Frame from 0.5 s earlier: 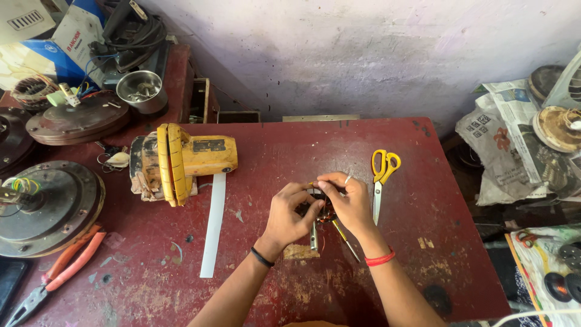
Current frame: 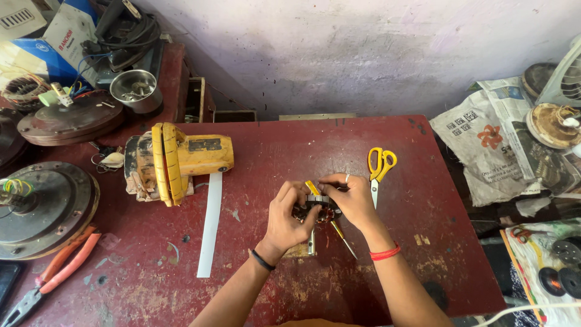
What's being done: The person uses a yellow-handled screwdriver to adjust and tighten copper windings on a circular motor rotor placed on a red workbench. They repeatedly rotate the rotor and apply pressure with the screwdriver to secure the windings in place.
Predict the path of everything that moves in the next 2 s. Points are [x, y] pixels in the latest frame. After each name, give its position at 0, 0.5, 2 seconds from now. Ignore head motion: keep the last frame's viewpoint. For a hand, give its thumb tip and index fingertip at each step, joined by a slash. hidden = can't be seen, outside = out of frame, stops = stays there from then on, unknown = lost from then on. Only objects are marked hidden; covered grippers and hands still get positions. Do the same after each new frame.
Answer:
left hand: [317, 209]/[306, 202] [307, 204]/[313, 191] [301, 170]/[299, 175]
right hand: [323, 187]/[319, 180] [324, 189]/[317, 184] [325, 279]/[328, 278]

